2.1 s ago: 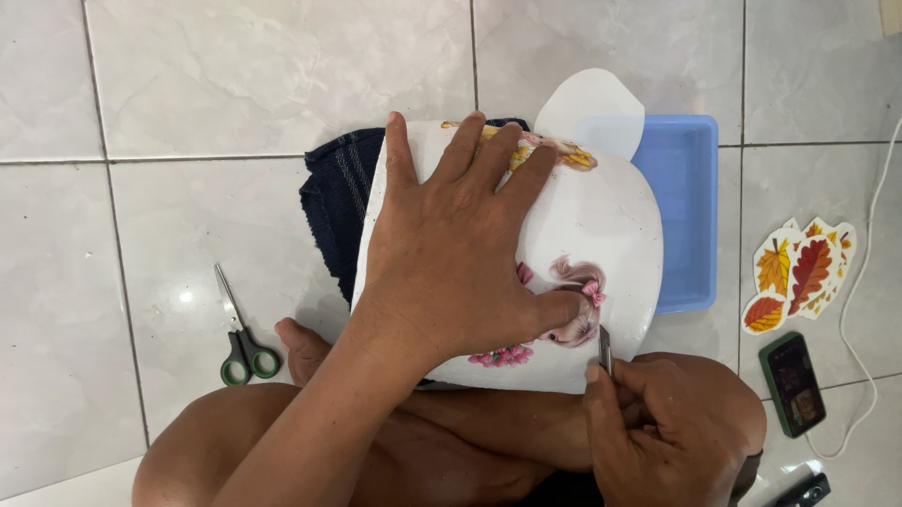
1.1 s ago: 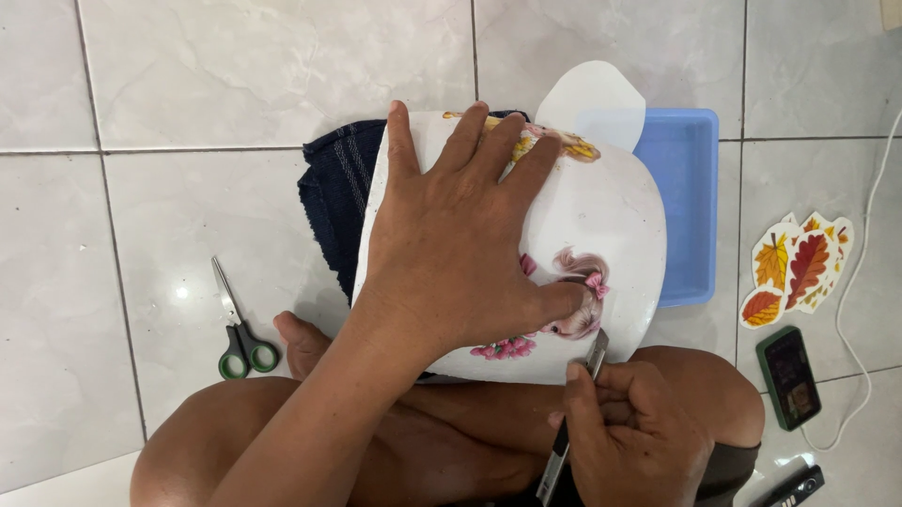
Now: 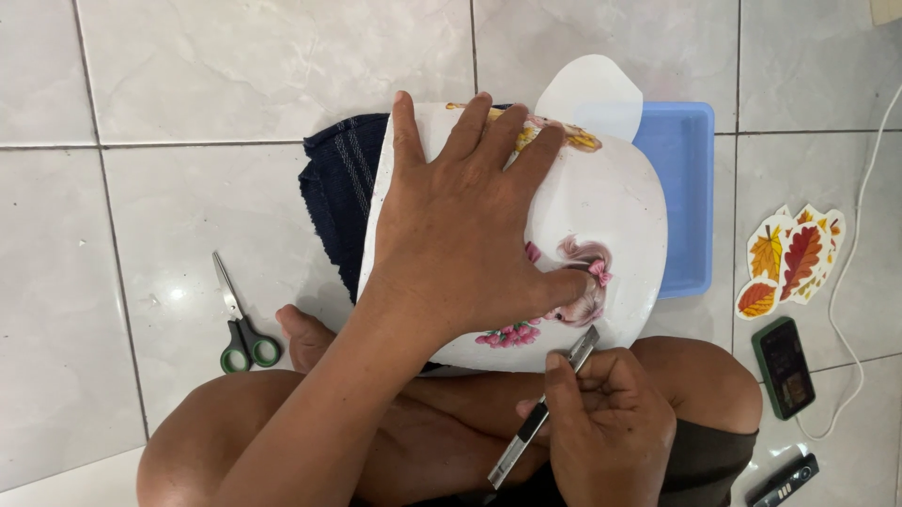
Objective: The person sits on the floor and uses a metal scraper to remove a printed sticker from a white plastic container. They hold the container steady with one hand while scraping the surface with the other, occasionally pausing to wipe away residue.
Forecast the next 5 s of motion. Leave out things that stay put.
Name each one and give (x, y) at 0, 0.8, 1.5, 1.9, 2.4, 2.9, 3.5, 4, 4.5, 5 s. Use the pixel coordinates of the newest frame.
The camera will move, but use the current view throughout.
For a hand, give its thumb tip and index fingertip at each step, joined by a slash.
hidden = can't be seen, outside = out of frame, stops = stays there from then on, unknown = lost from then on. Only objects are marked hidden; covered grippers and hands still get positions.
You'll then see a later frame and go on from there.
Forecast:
white container with girl sticker: (526, 239) (525, 242) (525, 243) (526, 243) (529, 243) (533, 224) (492, 231) (522, 234) (518, 237) (515, 236)
metal utility knife scraper: (540, 411) (648, 307) (646, 316) (637, 335) (660, 355) (662, 299) (597, 341) (629, 365) (654, 356) (570, 317)
left hand: (587, 282)/(552, 133) (589, 287)/(556, 132) (588, 286)/(557, 132) (591, 287)/(557, 132) (605, 278)/(567, 128) (565, 185)/(509, 83) (445, 107)/(409, 45) (549, 170)/(504, 76) (532, 219)/(520, 102) (536, 220)/(510, 103)
right hand: (555, 356)/(566, 396) (662, 315)/(663, 304) (679, 324)/(666, 313) (703, 341)/(658, 333) (653, 360)/(661, 354) (657, 310)/(666, 305) (590, 343)/(585, 333) (636, 339)/(636, 330) (648, 349)/(639, 325) (595, 313)/(594, 324)

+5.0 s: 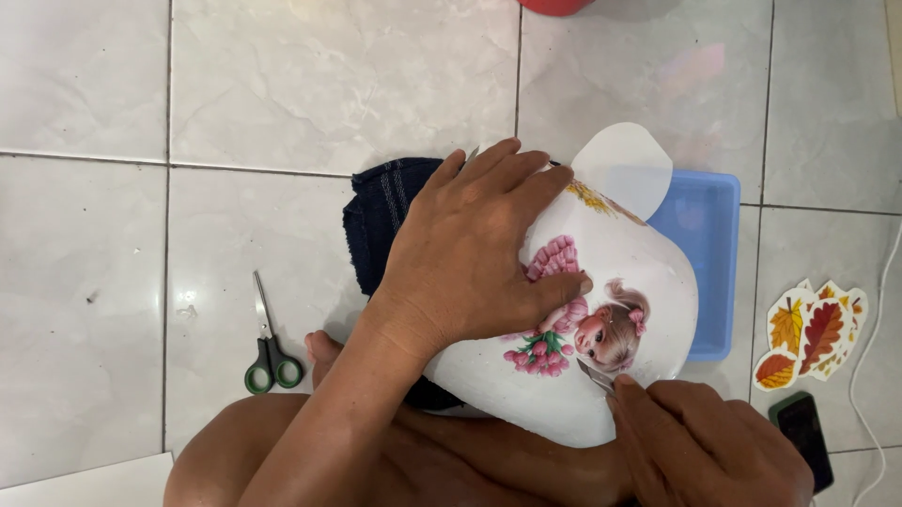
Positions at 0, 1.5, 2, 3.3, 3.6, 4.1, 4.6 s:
metal utility knife scraper: (603, 380) (606, 376) (608, 379) (612, 388) (617, 390) (622, 392) (631, 390)
right hand: (628, 379)/(627, 391) (638, 376)/(621, 384) (624, 389)/(623, 388) (623, 396)/(627, 397) (629, 398)/(636, 400) (641, 409)/(637, 408) (659, 399)/(651, 395)

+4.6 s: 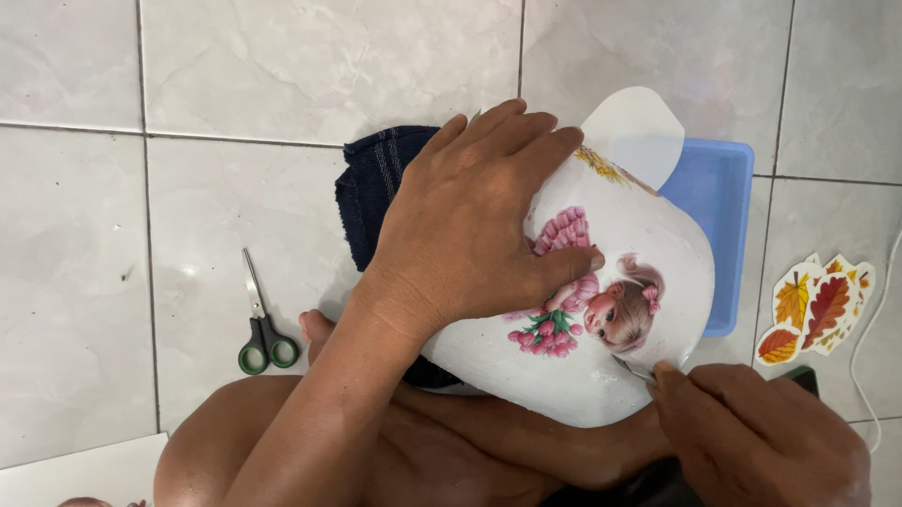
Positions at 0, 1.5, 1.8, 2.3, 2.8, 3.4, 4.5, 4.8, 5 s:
metal utility knife scraper: (640, 372) (676, 361) (648, 377) (605, 369) (624, 355) (615, 350) stops
right hand: (670, 381)/(661, 378) (729, 376)/(700, 351) (685, 390)/(673, 379) (619, 392)/(621, 387) (670, 368)/(650, 359) (682, 348)/(639, 349) (664, 361)/(632, 349) (662, 358)/(635, 342) (665, 359)/(636, 337)

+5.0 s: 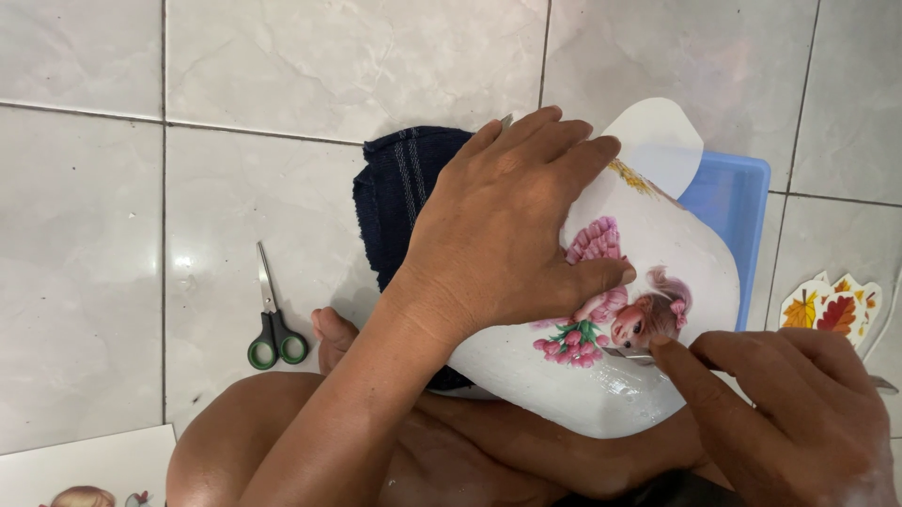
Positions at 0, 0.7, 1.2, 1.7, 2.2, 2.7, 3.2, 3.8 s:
metal utility knife scraper: (641, 353) (647, 349) (726, 244) (688, 225) (668, 366) (618, 387) stops
right hand: (694, 371)/(664, 348) (700, 351)/(675, 336) (677, 299)/(648, 293) (633, 291)/(629, 289) (711, 478)/(697, 340) (623, 396)/(626, 389) stops

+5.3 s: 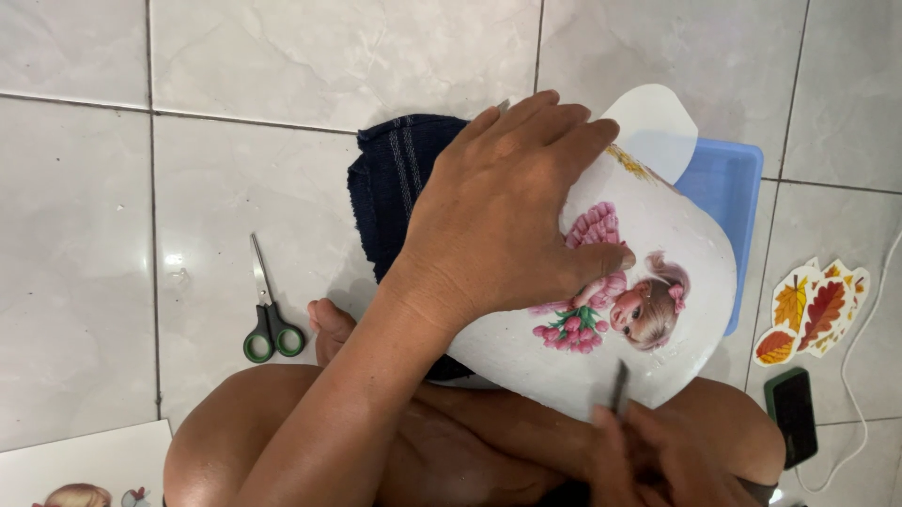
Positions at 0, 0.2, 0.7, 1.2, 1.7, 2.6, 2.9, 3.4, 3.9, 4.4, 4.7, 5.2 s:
white container with girl sticker: (592, 266) (591, 266) (592, 266) (591, 266) (593, 261) (606, 252) stops
metal utility knife scraper: (619, 394) (631, 379) (628, 366) (626, 365) (637, 351) (676, 327) (667, 328) (665, 325) (665, 322) (667, 315) (670, 312) (772, 216)
left hand: (615, 262)/(604, 134) (615, 262)/(605, 131) (612, 259)/(603, 133) (613, 261)/(604, 132) (614, 275)/(601, 176) (632, 238)/(575, 105) (633, 239)/(574, 104) (633, 242)/(574, 108) (630, 242)/(572, 110) (634, 242)/(572, 111) (630, 243)/(571, 110) (625, 243)/(569, 110)
right hand: (610, 411)/(623, 401) (753, 438)/(663, 365) (711, 401)/(652, 364) (713, 393)/(649, 362) (737, 359)/(657, 349) (775, 355)/(700, 323) (774, 361)/(689, 329) (753, 340)/(687, 322) (734, 376)/(687, 318) (748, 298)/(689, 301) (734, 299)/(692, 296) (702, 275)/(685, 268)

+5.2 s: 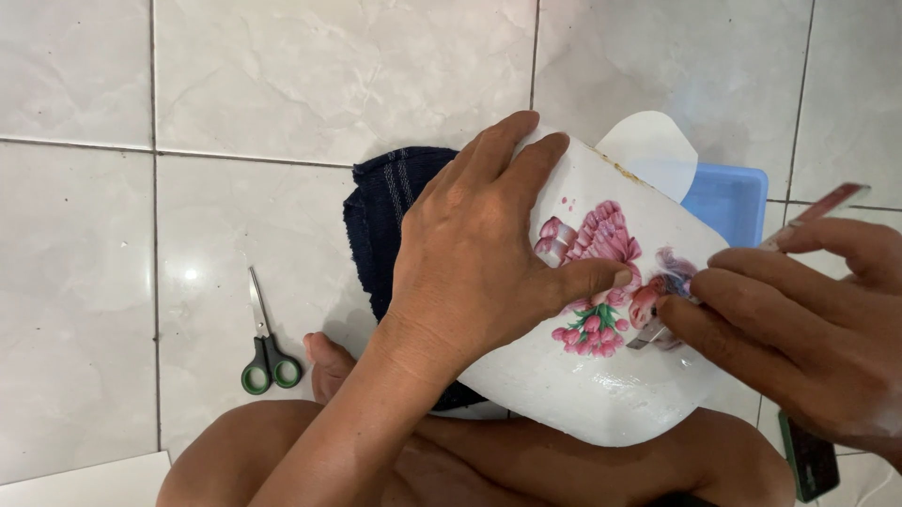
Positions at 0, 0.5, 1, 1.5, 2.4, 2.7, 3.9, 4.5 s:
metal utility knife scraper: (761, 251) (668, 402) (631, 395) (631, 395) (619, 397) (614, 401) (618, 383) (624, 382)
right hand: (693, 310)/(675, 303) (668, 449)/(678, 393) (631, 406)/(630, 396) (631, 404)/(632, 392) (615, 362)/(619, 343) (600, 387)/(606, 364) (640, 397)/(639, 387) (649, 387)/(644, 386)

